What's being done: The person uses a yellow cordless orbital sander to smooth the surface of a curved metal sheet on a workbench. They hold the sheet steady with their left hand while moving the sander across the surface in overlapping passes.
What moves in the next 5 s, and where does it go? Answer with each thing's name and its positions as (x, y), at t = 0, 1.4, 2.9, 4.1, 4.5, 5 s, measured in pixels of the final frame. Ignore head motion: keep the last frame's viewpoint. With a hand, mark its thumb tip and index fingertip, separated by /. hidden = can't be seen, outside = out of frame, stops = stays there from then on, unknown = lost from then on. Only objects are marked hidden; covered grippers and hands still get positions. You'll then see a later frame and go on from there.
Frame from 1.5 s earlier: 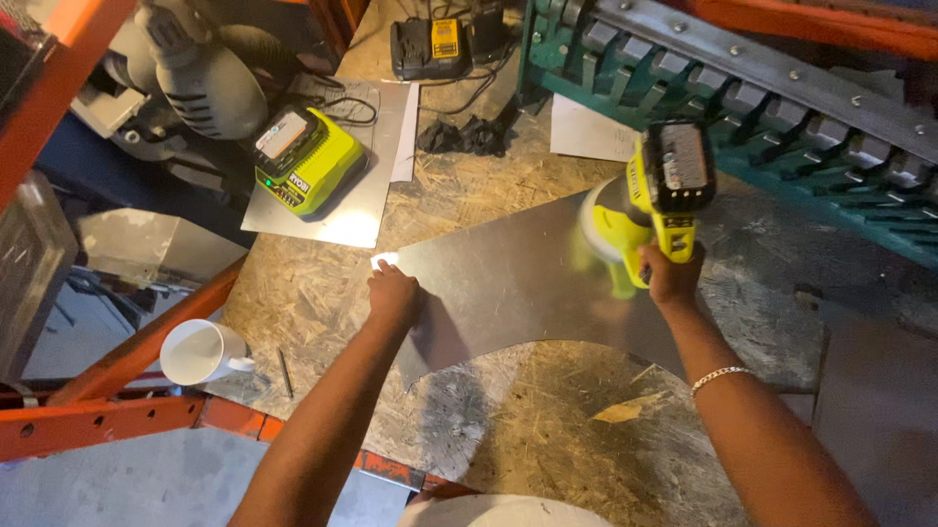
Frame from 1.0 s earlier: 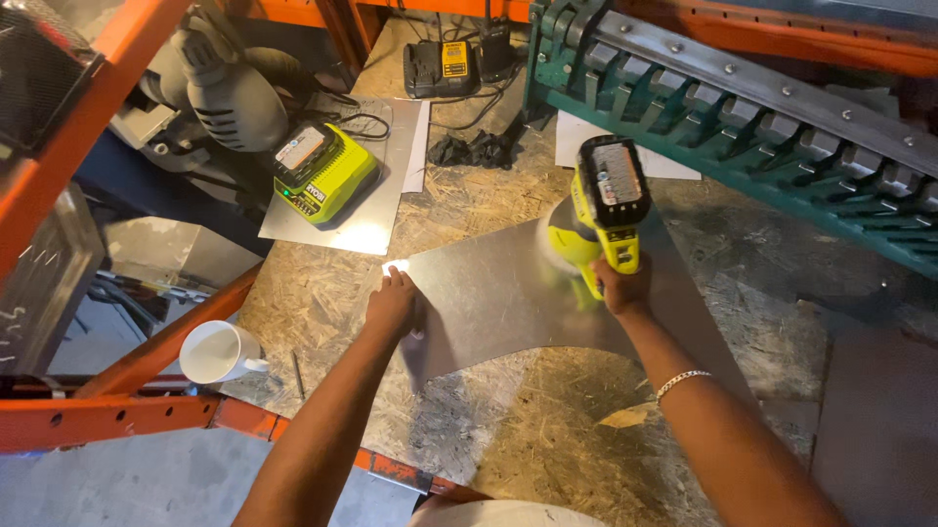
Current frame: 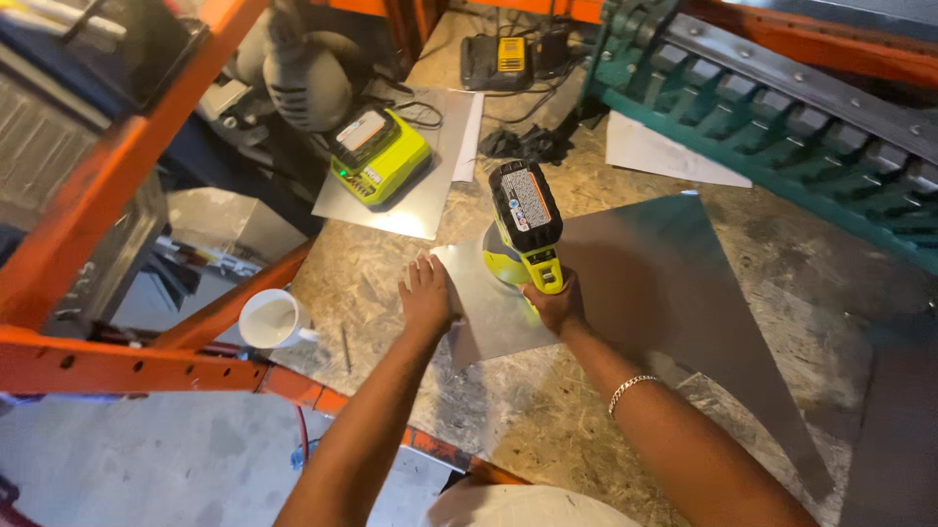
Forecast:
yellow cordless orbital sander: (522, 234) (658, 240) (576, 242) (545, 251) (514, 254) (493, 263)
curved metal sheet: (623, 278) (602, 296) (632, 286) (624, 285) (615, 285) (612, 285)
left hand: (459, 322)/(437, 262) (463, 283)/(444, 254) (461, 316)/(447, 252) (447, 281)/(448, 253) (438, 287)/(446, 253) (432, 313)/(438, 248)
right hand: (523, 290)/(532, 292) (646, 287)/(651, 295) (569, 291)/(578, 296) (539, 305)/(549, 310) (511, 308)/(520, 311) (501, 317)/(509, 321)

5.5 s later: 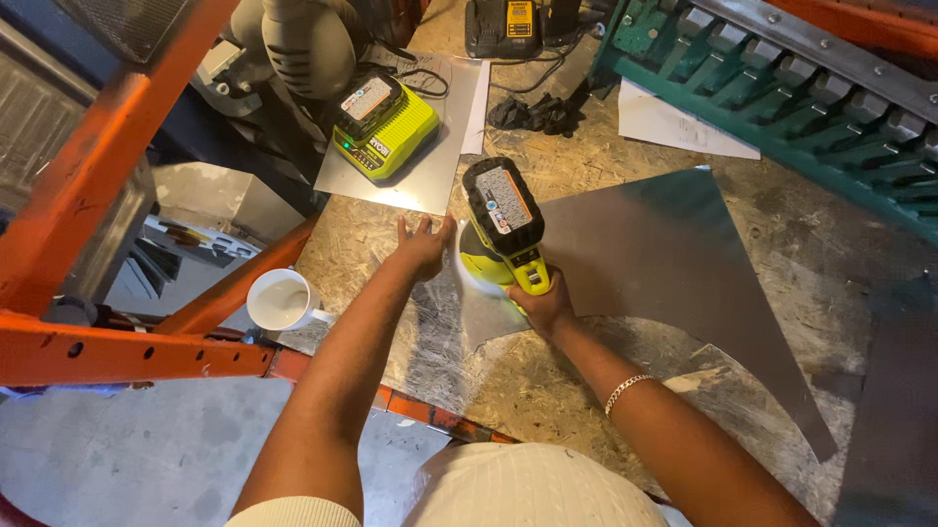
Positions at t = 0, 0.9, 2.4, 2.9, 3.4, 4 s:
yellow cordless orbital sander: (501, 231) (494, 258) (733, 228) (787, 257) (714, 239) (590, 238)
left hand: (430, 263)/(446, 219) (433, 256)/(449, 224) (466, 245)/(460, 246) (464, 239)/(461, 243) (463, 244)/(459, 243) (455, 244)/(454, 228)
right hand: (512, 291)/(520, 294) (507, 315)/(517, 310) (716, 262)/(724, 276) (753, 297)/(762, 309) (694, 284)/(700, 294) (582, 295)/(590, 299)

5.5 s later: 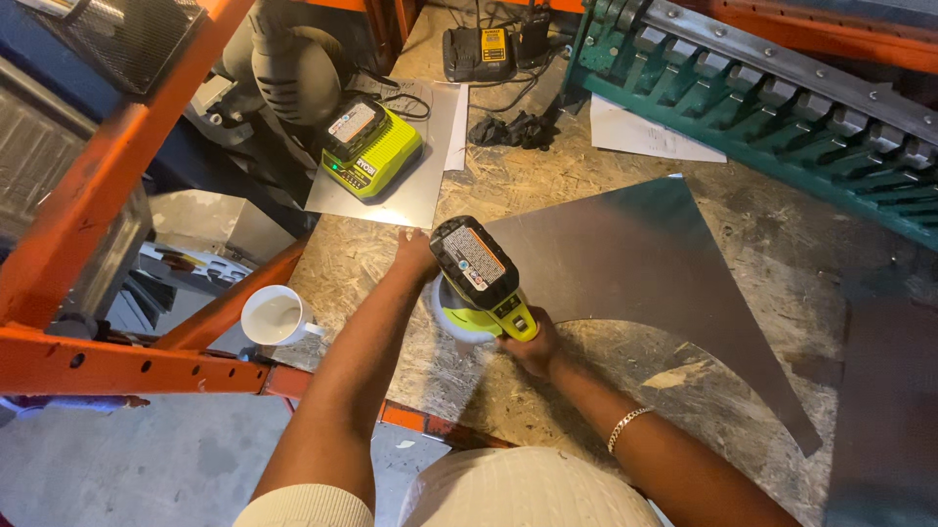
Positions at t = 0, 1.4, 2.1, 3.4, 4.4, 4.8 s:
yellow cordless orbital sander: (476, 285) (658, 251) (724, 249) (750, 281) (615, 266) (567, 269)
curved metal sheet: (613, 261) (597, 264) (616, 264) (618, 263) (625, 269) (630, 270)
right hand: (503, 338)/(503, 330) (651, 297)/(658, 311) (709, 286)/(716, 295) (726, 317)/(728, 334) (613, 314)/(617, 326) (568, 324)/(577, 329)

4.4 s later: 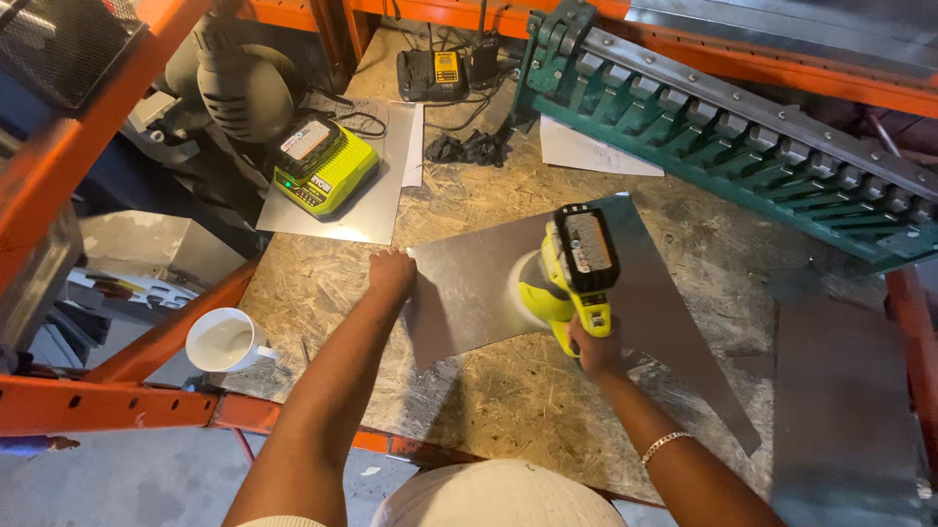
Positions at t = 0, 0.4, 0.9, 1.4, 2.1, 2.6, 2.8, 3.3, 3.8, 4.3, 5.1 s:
yellow cordless orbital sander: (569, 275) (524, 279) (486, 288) (459, 299) (446, 316) (511, 288) (545, 281) (633, 291) (703, 308) (707, 290) (616, 282)
curved metal sheet: (579, 278) (583, 279) (573, 275) (570, 275) (572, 273) (575, 278) (584, 275) (563, 278) (572, 278) (569, 276) (557, 276)
left hand: (409, 267)/(403, 262) (408, 268)/(402, 261) (406, 267)/(402, 256) (401, 263)/(404, 257) (404, 271)/(408, 261) (408, 271)/(405, 257) (422, 296)/(404, 256) (428, 280)/(412, 269) (430, 277)/(411, 263) (424, 283)/(409, 261) (426, 287)/(409, 260)
right hand: (569, 320)/(574, 332) (528, 333)/(536, 337) (500, 341)/(509, 344) (478, 353)/(487, 350) (474, 371)/(471, 364) (516, 341)/(527, 338) (552, 333)/(562, 334) (633, 336)/(636, 348) (691, 347)/(695, 355) (695, 319)/(697, 332) (605, 327)/(610, 340)

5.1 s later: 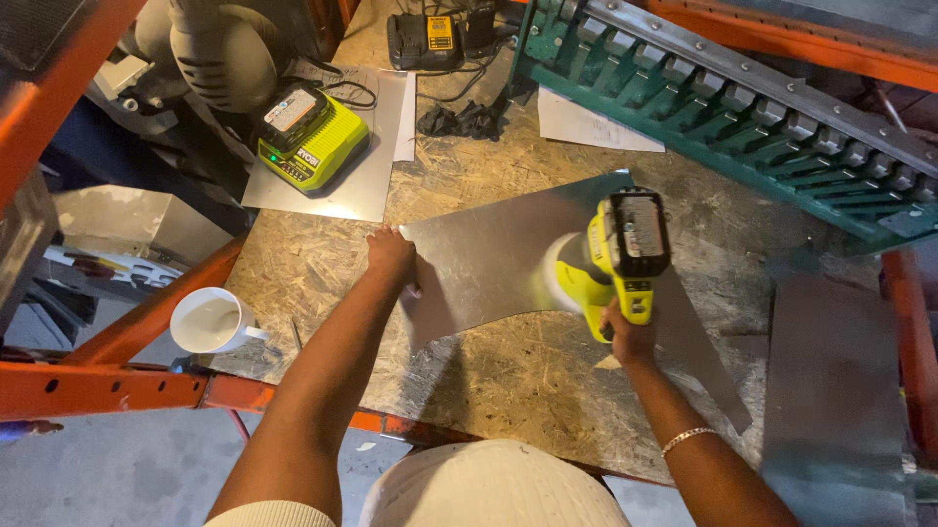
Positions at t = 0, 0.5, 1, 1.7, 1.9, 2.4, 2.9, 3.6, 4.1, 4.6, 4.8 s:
yellow cordless orbital sander: (614, 261) (541, 267) (528, 269) (645, 278) (675, 289) (733, 317) (706, 289) (671, 249) (667, 254) (692, 290) (696, 302)
curved metal sheet: (554, 255) (596, 256) (587, 258) (562, 253) (564, 251) (568, 254) (571, 253) (559, 253) (547, 252) stops
left hand: (419, 265)/(402, 238) (417, 263)/(399, 233) (415, 269)/(397, 232) (414, 259)/(398, 233) (416, 258)/(398, 233) (417, 256)/(399, 234) (414, 275)/(394, 235) (463, 295)/(428, 251) (449, 300)/(414, 251) (409, 316)/(408, 256) (410, 317)/(411, 254)
right hand: (602, 307)/(607, 320) (543, 317)/(552, 321) (536, 320)/(545, 325) (636, 327)/(640, 337) (661, 333)/(666, 337) (709, 361)/(720, 368) (691, 329)/(700, 340) (659, 293)/(667, 303) (659, 300)/(669, 307) (690, 343)/(699, 345) (694, 355)/(703, 359)

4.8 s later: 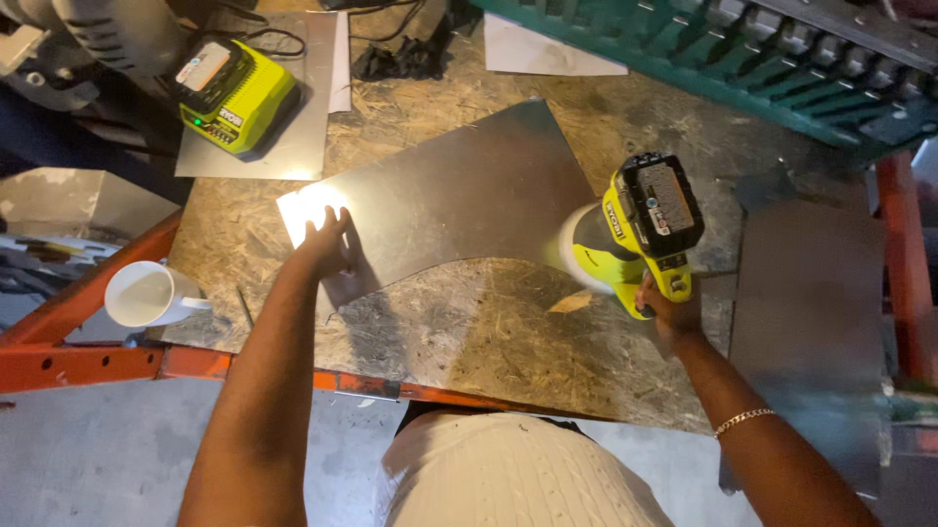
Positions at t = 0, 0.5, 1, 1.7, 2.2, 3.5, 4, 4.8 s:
yellow cordless orbital sander: (638, 234) (611, 211) (565, 216) (640, 238) (644, 247) (685, 290) (695, 311) (715, 324)
right hand: (637, 291)/(645, 294) (605, 266)/(612, 275) (577, 267)/(584, 277) (630, 289)/(640, 288) (645, 305)/(652, 311) (708, 331)/(712, 337) (723, 349)/(727, 354) (745, 357)/(752, 367)

